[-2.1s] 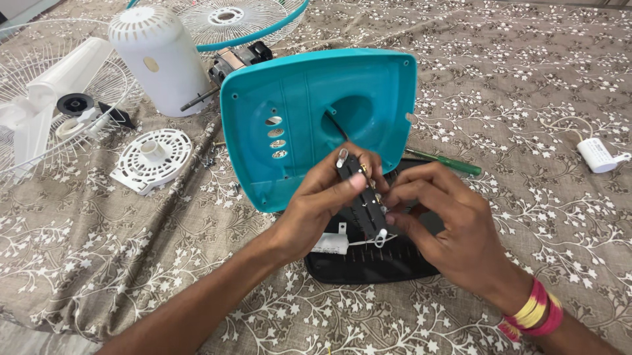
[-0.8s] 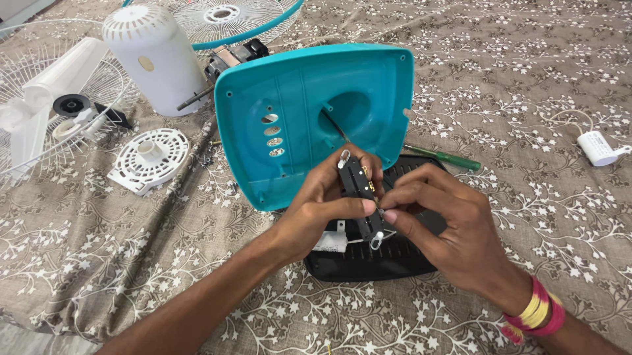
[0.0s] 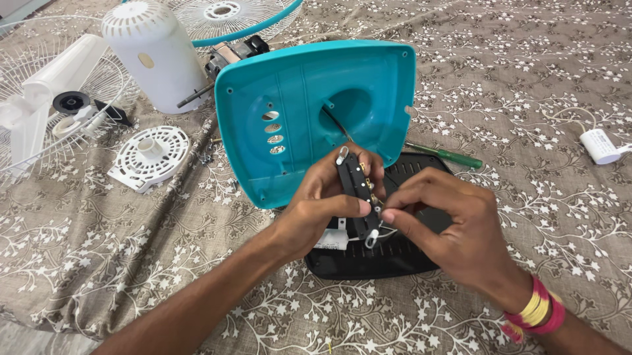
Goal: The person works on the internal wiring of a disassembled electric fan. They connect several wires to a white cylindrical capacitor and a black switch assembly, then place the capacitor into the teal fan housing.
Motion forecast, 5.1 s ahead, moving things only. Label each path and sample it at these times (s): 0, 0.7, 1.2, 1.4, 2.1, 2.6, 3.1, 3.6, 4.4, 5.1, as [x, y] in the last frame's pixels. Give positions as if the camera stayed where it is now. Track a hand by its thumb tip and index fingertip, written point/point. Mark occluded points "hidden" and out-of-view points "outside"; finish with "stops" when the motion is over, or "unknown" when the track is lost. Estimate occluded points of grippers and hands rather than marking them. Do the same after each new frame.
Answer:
black switch assembly: [357, 195] [339, 175] [268, 153] [313, 159] [292, 222] [281, 257] stops
teal fan base housing: [314, 118] [314, 118] [314, 118] [314, 118] [314, 118] [314, 118] [314, 118] [314, 118] [314, 118] [368, 119]
left hand: [363, 211]/[365, 171] [359, 186]/[350, 159] [283, 114]/[278, 128] [340, 153]/[324, 156] [305, 232]/[317, 208] [207, 160]/[208, 158] [218, 176]/[225, 169] [158, 139]/[172, 128] [192, 136]/[206, 117] [282, 184]/[279, 123]
right hand: [388, 215]/[390, 206] [413, 196]/[418, 170] [449, 157]/[447, 145] [441, 163]/[442, 145] [434, 168]/[439, 148] [430, 170]/[434, 151] [425, 166]/[429, 146] [424, 174]/[428, 154] [431, 165]/[435, 136] [446, 128]/[450, 109]

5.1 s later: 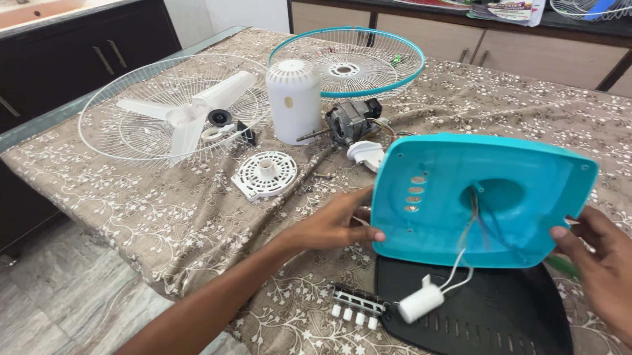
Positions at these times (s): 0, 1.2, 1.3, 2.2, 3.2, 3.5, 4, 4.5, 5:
white cylindrical capacitor: [421, 303] [512, 251] [507, 246] [452, 314] [459, 320] [456, 329] [456, 329] [458, 328] [450, 304]
teal fan base housing: [479, 202] [513, 191] [515, 187] [468, 202] [441, 181] stops
small metal screw: hidden hidden hidden hidden hidden hidden hidden [337, 217] [315, 128]
left hand: [384, 239]/[390, 184] [417, 211]/[403, 198] [420, 216]/[407, 196] [389, 217]/[396, 193] [383, 183]/[353, 135] [365, 178]/[353, 157] [325, 164]/[336, 160] [326, 211]/[332, 208] [325, 125]/[329, 121]
right hand: [555, 229]/[562, 211] [534, 228]/[513, 186] [528, 230]/[512, 185] [477, 280]/[465, 257] [506, 299]/[461, 246] [521, 296]/[481, 240] [482, 303]/[474, 283] [466, 309]/[457, 288] [464, 321]/[451, 276]

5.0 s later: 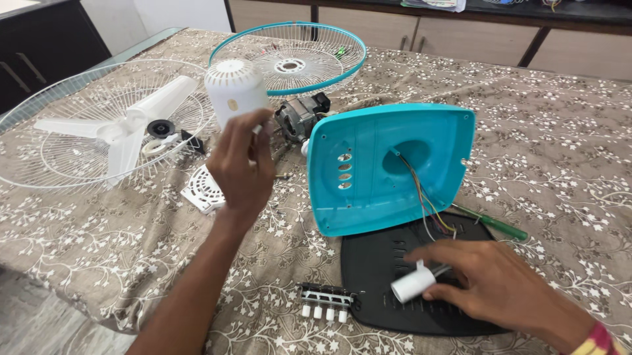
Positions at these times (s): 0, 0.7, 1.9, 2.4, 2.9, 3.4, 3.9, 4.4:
white cylindrical capacitor: [414, 284] [407, 196] [399, 167] [401, 169] [402, 169] [403, 169] [402, 170] [397, 170]
small metal screw: [257, 129] hidden hidden hidden hidden hidden hidden [395, 155]
left hand: [267, 125]/[270, 119] [380, 193]/[383, 189] [402, 157]/[393, 151] [403, 159]/[397, 151] [402, 159]/[396, 150] [399, 160]/[397, 147] [402, 157]/[395, 155] [390, 152]/[398, 148]
right hand: [429, 297]/[413, 256] [406, 216]/[430, 180] [397, 186]/[423, 155] [398, 185]/[424, 155] [399, 184]/[427, 153] [399, 182]/[426, 152] [397, 183]/[423, 153] [395, 182]/[421, 155]

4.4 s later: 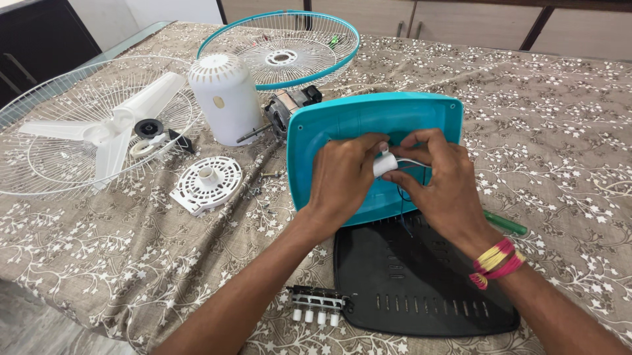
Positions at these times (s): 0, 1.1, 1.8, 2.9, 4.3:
green-handled screwdriver: [500, 221] [500, 221] [500, 221] [482, 212] [414, 165]
left hand: [378, 145]/[386, 141] [379, 158]/[381, 139] [379, 155]/[382, 137] [382, 146]/[387, 138] [371, 152]/[386, 136]
right hand: [384, 177]/[411, 147] [385, 180]/[407, 150] [383, 180]/[409, 150] [492, 220]/[493, 206] [428, 188]/[429, 172]

